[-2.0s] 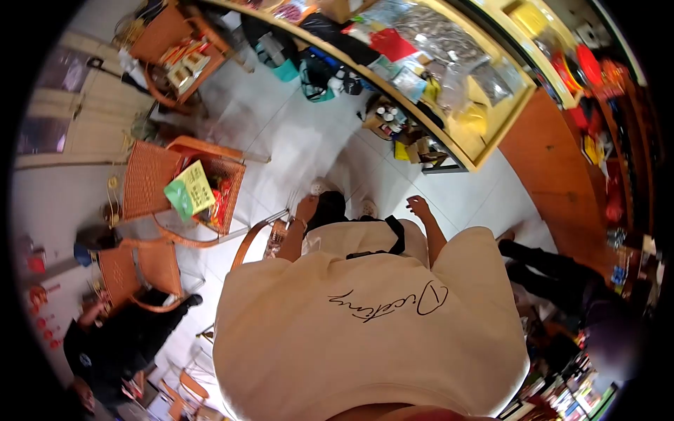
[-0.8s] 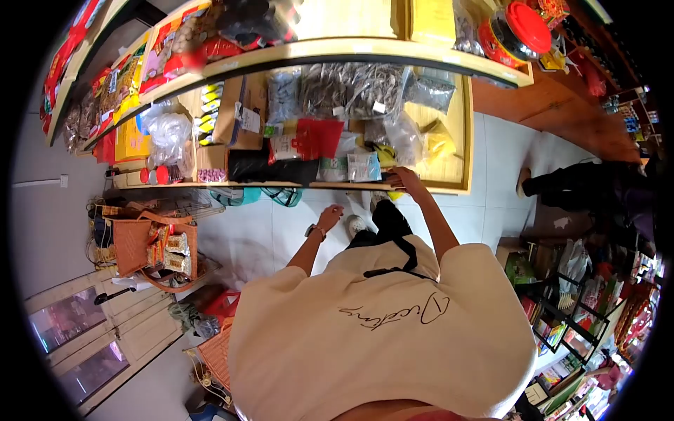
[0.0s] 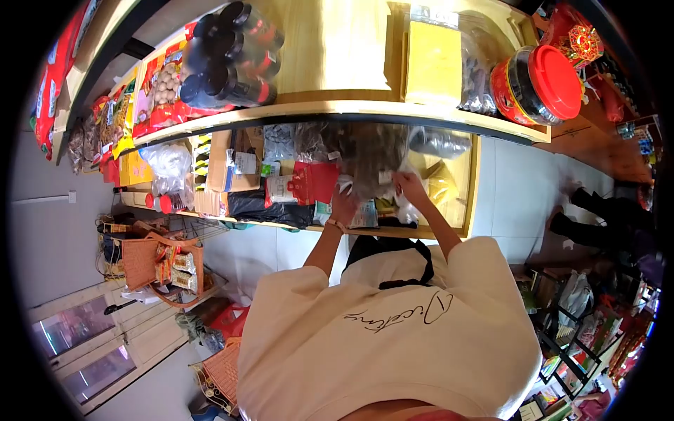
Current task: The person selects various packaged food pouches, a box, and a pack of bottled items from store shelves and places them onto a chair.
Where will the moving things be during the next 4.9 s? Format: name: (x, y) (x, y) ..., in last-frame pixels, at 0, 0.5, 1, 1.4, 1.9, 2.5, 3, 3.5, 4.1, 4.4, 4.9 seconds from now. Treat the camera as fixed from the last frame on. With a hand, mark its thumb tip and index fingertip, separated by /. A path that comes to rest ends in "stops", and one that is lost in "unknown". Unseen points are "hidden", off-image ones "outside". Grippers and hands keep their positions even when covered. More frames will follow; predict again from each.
large clear bag of dried grey slices: (374, 158) (380, 206) (320, 276) (309, 361) (335, 412) (372, 388) (365, 385) (360, 377) stops
left hand: (339, 185)/(352, 185) (354, 216)/(370, 217) (301, 303)/(295, 286) (310, 384)/(301, 375) outside/(339, 419) (377, 397)/(377, 392) (373, 390)/(374, 387) (395, 362)/(394, 359) (389, 368)/(390, 364) (354, 364)/(354, 360) (353, 299)/(354, 295)
right hand: (393, 174)/(395, 186) (388, 253)/(398, 263) (365, 281)/(356, 262) (326, 361)/(321, 351) (347, 415)/(335, 407) (364, 394)/(366, 386) (358, 389)/(355, 381) (362, 372)/(353, 369) (357, 323)/(356, 317) (386, 274)/(386, 268) (416, 225)/(414, 219)

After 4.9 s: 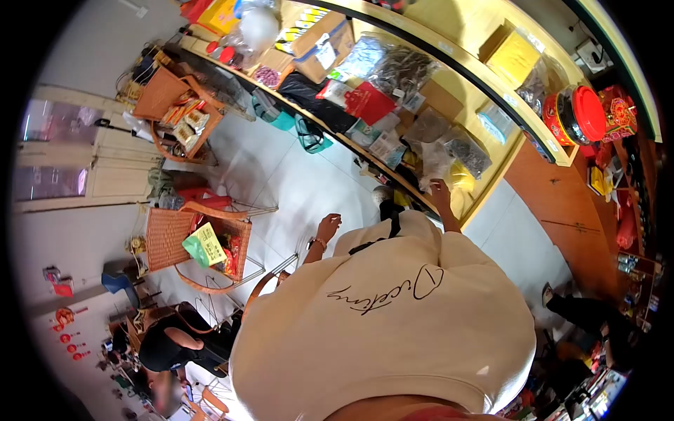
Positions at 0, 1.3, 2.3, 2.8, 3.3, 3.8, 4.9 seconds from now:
zip bag of dark dried leaves: (468, 154) (424, 116) (235, 315) (287, 327) (283, 325) (292, 331) (292, 331)
left hand: (338, 217)/(339, 216) (421, 131)/(413, 123) (253, 338)/(241, 332) (286, 336)/(289, 332) (290, 336)/(291, 337) (329, 327)/(331, 325) (346, 196)/(347, 196)
right hand: (432, 185)/(432, 180) (439, 127)/(432, 126) (253, 335)/(238, 315) (284, 331)/(287, 318) (288, 325)/(283, 315) (295, 289)/(294, 284) (434, 184)/(435, 183)

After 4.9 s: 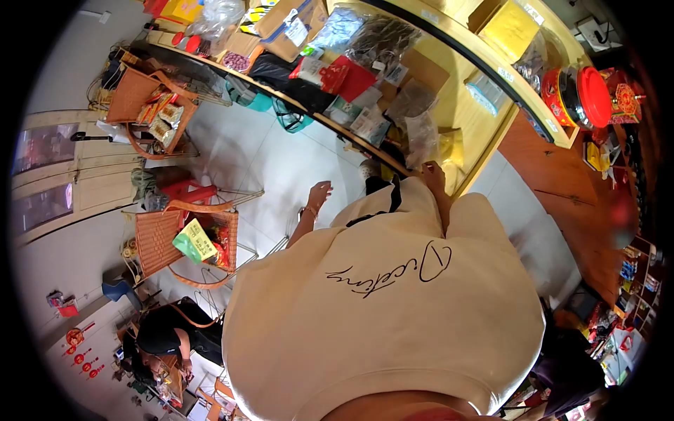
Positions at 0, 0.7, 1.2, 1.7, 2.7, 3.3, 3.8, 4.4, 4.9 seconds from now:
clear bag of brown dried sticks: (411, 102) (410, 98) (414, 107) (373, 94) (237, 311) (278, 305) (282, 303) stops
left hand: (329, 182)/(330, 182) (390, 147)/(395, 149) (369, 133)/(375, 133) (343, 104)/(376, 94) (248, 334)/(247, 315) (288, 317)/(287, 315) (307, 315)/(309, 311) (306, 306)/(308, 302) (315, 253)/(317, 251)
right hand: (423, 165)/(424, 163) (386, 119)/(401, 111) (415, 100)/(413, 99) (434, 105)/(414, 96) (226, 292)/(224, 284) (280, 311)/(280, 304) (285, 311)/(278, 296) (295, 268)/(295, 258) (363, 164)/(364, 161)

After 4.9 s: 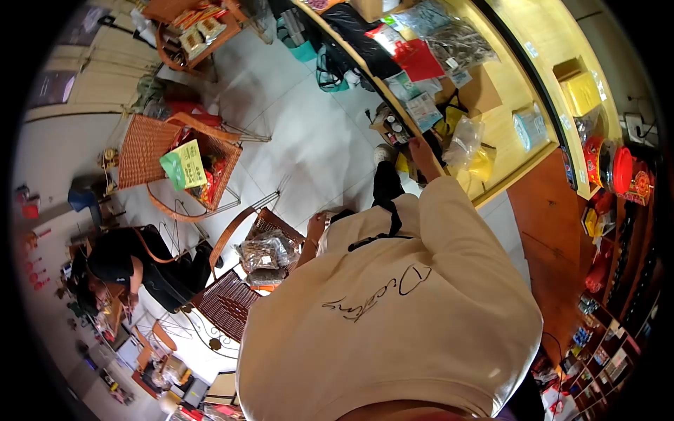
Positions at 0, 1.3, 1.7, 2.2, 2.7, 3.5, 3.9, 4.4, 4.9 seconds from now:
silver foil pouch with printed paper slip: hidden (467, 63) (479, 41) (534, 99) (544, 113) (534, 162) (528, 165) (527, 169) (527, 172)
left hand: (324, 214)/(325, 213) (432, 97)/(428, 89) (476, 47)/(479, 48) (527, 90)/(530, 96) (524, 100)/(520, 104) (507, 145)/(515, 155) (505, 152)/(511, 159) (504, 155)/(511, 164) (511, 159)/(516, 160)
right hand: (410, 143)/(410, 140) (496, 92)/(487, 83) (507, 104)/(491, 94) (556, 121)/(548, 103) (564, 157)/(562, 139) (564, 175)/(561, 162) (555, 173)/(551, 164) (561, 178)/(552, 168) (557, 179)/(549, 169)

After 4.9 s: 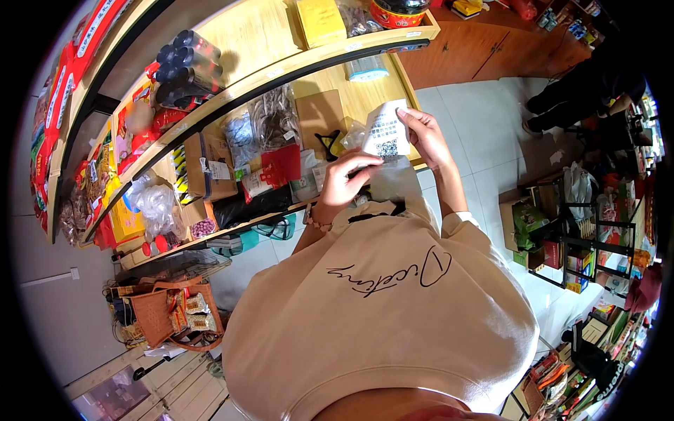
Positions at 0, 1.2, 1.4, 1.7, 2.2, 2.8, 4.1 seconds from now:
silver foil pouch with printed paper slip: (389, 151) (358, 170) (357, 173) (356, 176) (358, 175) (358, 167) (352, 153)
left hand: (373, 167)/(375, 162) (357, 158)/(374, 165) (350, 162)/(367, 166) (351, 166)/(368, 172) (359, 159)/(377, 170) (366, 159)/(379, 174) (356, 155)/(366, 159)
right hand: (402, 111)/(391, 117) (381, 145)/(376, 128) (382, 163)/(376, 144) (383, 190)/(374, 165) (382, 185)/(374, 168) (380, 134)/(376, 124) (379, 146)/(382, 155)

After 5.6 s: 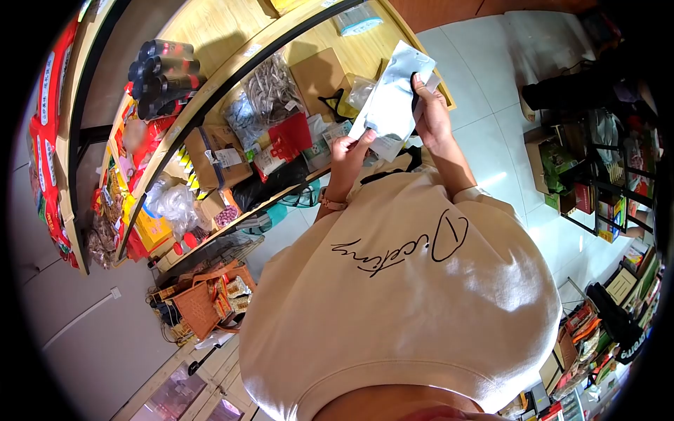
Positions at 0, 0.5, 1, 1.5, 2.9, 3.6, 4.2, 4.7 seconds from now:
silver foil pouch with printed paper slip: (394, 99) (397, 105) (399, 107) (384, 137) (334, 85) hidden hidden hidden
left hand: (372, 134)/(368, 149) (377, 138)/(377, 149) (379, 144)/(379, 152) (379, 142)/(378, 135) (319, 97)/(321, 94) unknown
right hand: (417, 76)/(407, 73) (421, 80)/(413, 79) (421, 85)/(413, 82) (384, 127)/(380, 121) (351, 104)/(345, 100) unknown

